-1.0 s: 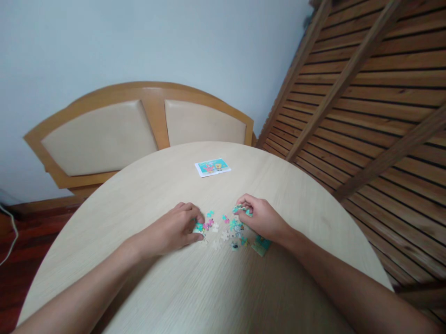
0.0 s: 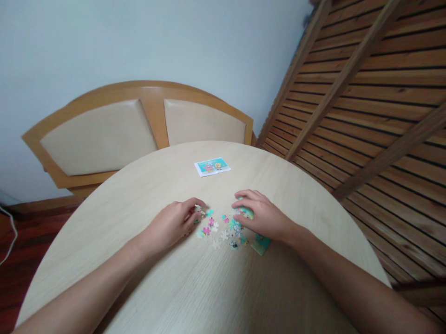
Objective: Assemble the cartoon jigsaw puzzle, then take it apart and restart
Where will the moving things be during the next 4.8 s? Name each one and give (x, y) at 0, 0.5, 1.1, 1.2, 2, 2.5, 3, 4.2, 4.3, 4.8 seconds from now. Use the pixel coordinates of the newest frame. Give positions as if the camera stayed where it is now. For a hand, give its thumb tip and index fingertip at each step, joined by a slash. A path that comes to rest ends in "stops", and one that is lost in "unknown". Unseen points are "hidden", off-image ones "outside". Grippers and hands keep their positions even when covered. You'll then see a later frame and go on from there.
left hand: (201, 212)/(206, 209) (203, 220)/(210, 207) (204, 234)/(204, 232) (204, 234)/(205, 233) (225, 237)/(233, 223) (223, 230)/(235, 220) (218, 235)/(223, 221) (208, 215)/(213, 214) (208, 214)/(213, 212) (217, 225)/(223, 218)
right hand: (235, 217)/(231, 209) (236, 228)/(232, 215) (238, 226)/(237, 215) (238, 226)/(237, 215) (233, 227)/(230, 214) (227, 226)/(229, 220) (237, 227)/(236, 219) (242, 227)/(232, 222) (243, 226)/(232, 222) (244, 210)/(235, 204)

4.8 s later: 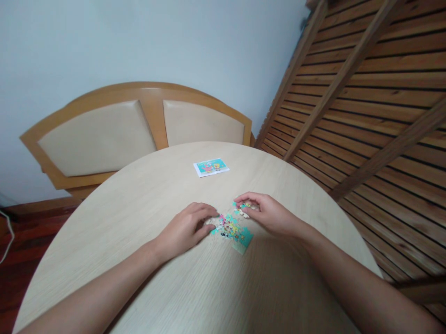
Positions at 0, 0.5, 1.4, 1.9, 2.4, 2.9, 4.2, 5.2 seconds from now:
colorful jigsaw puzzle pieces: (229, 227) (230, 227) (230, 221) (230, 221) (229, 221) (230, 221) (227, 222) (223, 220)
left hand: (215, 225)/(221, 218) (216, 231)/(223, 218) (227, 246)/(233, 227) (224, 239)/(228, 227) (224, 239)/(230, 232) (222, 238)/(228, 236) (223, 234)/(227, 232) (217, 219)/(223, 218)
right hand: (243, 210)/(234, 204) (239, 238)/(233, 225) (230, 240)/(235, 222) (236, 242)/(239, 228) (235, 242)/(236, 226) (234, 245)/(235, 229) (227, 233)/(229, 232) (223, 223)/(226, 218)

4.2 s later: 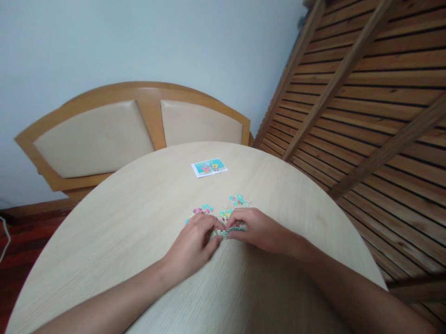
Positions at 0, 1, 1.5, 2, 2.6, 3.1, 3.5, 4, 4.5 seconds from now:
colorful jigsaw puzzle pieces: (225, 224) (221, 222) (220, 220) (220, 219) (220, 221) (218, 221) (219, 220) (195, 225) hidden
left hand: (220, 235)/(225, 233) (215, 220)/(221, 219) (221, 226)/(220, 231) (217, 223)/(219, 220) (210, 217)/(211, 221) (208, 222)/(214, 211) (209, 212)/(214, 203) (184, 187)/(197, 186) (145, 173)/(156, 175)
right hand: (225, 235)/(227, 234) (221, 224)/(224, 219) (217, 228)/(223, 222) (219, 220)/(217, 222) (228, 212)/(223, 208) (224, 227)/(214, 215) (218, 248)/(219, 202) (178, 255)/(192, 204) (146, 209)/(147, 191)

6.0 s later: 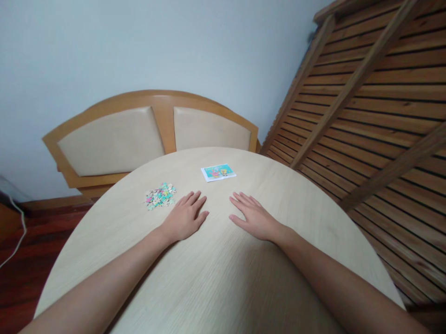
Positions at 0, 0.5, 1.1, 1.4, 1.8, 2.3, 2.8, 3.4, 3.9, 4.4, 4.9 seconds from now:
colorful jigsaw puzzle pieces: (161, 196) (161, 196) (151, 198) (169, 192) (182, 195) (224, 233) (219, 234) stops
left hand: (207, 212)/(206, 198) (206, 212)/(206, 198) (187, 197)/(180, 185) (177, 190)/(168, 182) (186, 195)/(184, 187) (233, 244)/(238, 219) (214, 217)/(221, 215) (214, 219)/(218, 219) (213, 221)/(219, 218) (211, 211)/(212, 212) (202, 213)/(206, 216)

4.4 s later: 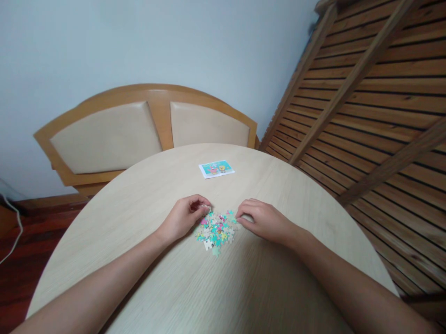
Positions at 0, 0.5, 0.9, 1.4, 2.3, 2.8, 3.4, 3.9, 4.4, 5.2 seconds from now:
left hand: (210, 208)/(211, 209) (200, 210)/(204, 213) (196, 208)/(200, 211) (203, 213)/(204, 213) (201, 210)/(201, 212) (214, 219)/(218, 215) (220, 221)/(221, 221) (217, 220)/(220, 222) (215, 219)/(218, 219) (214, 212)/(216, 214)
right hand: (238, 218)/(237, 221) (237, 219)/(234, 220) (233, 223)/(231, 222) (238, 216)/(236, 214) (232, 215)/(234, 216) (231, 216)/(229, 213) (226, 219)/(225, 219) (226, 221)/(223, 216) (223, 224)/(223, 221) (236, 205)/(234, 205)

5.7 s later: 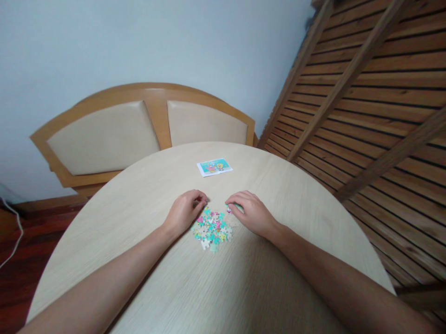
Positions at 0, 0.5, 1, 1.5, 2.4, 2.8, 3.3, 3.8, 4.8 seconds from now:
left hand: (205, 202)/(207, 203) (213, 209)/(218, 203) (211, 212)/(216, 202) (210, 207)/(213, 202) (205, 214)/(206, 211) (203, 216)/(206, 213) (201, 221)/(202, 223) (191, 214)/(193, 219) (203, 220)/(205, 219)
right hand: (229, 206)/(225, 206) (221, 223)/(212, 222) (219, 223)/(214, 226) (224, 215)/(218, 211) (233, 224)/(232, 222) (234, 221)/(234, 223) (232, 217)/(233, 220) (237, 217)/(238, 223) (225, 238)/(225, 234)

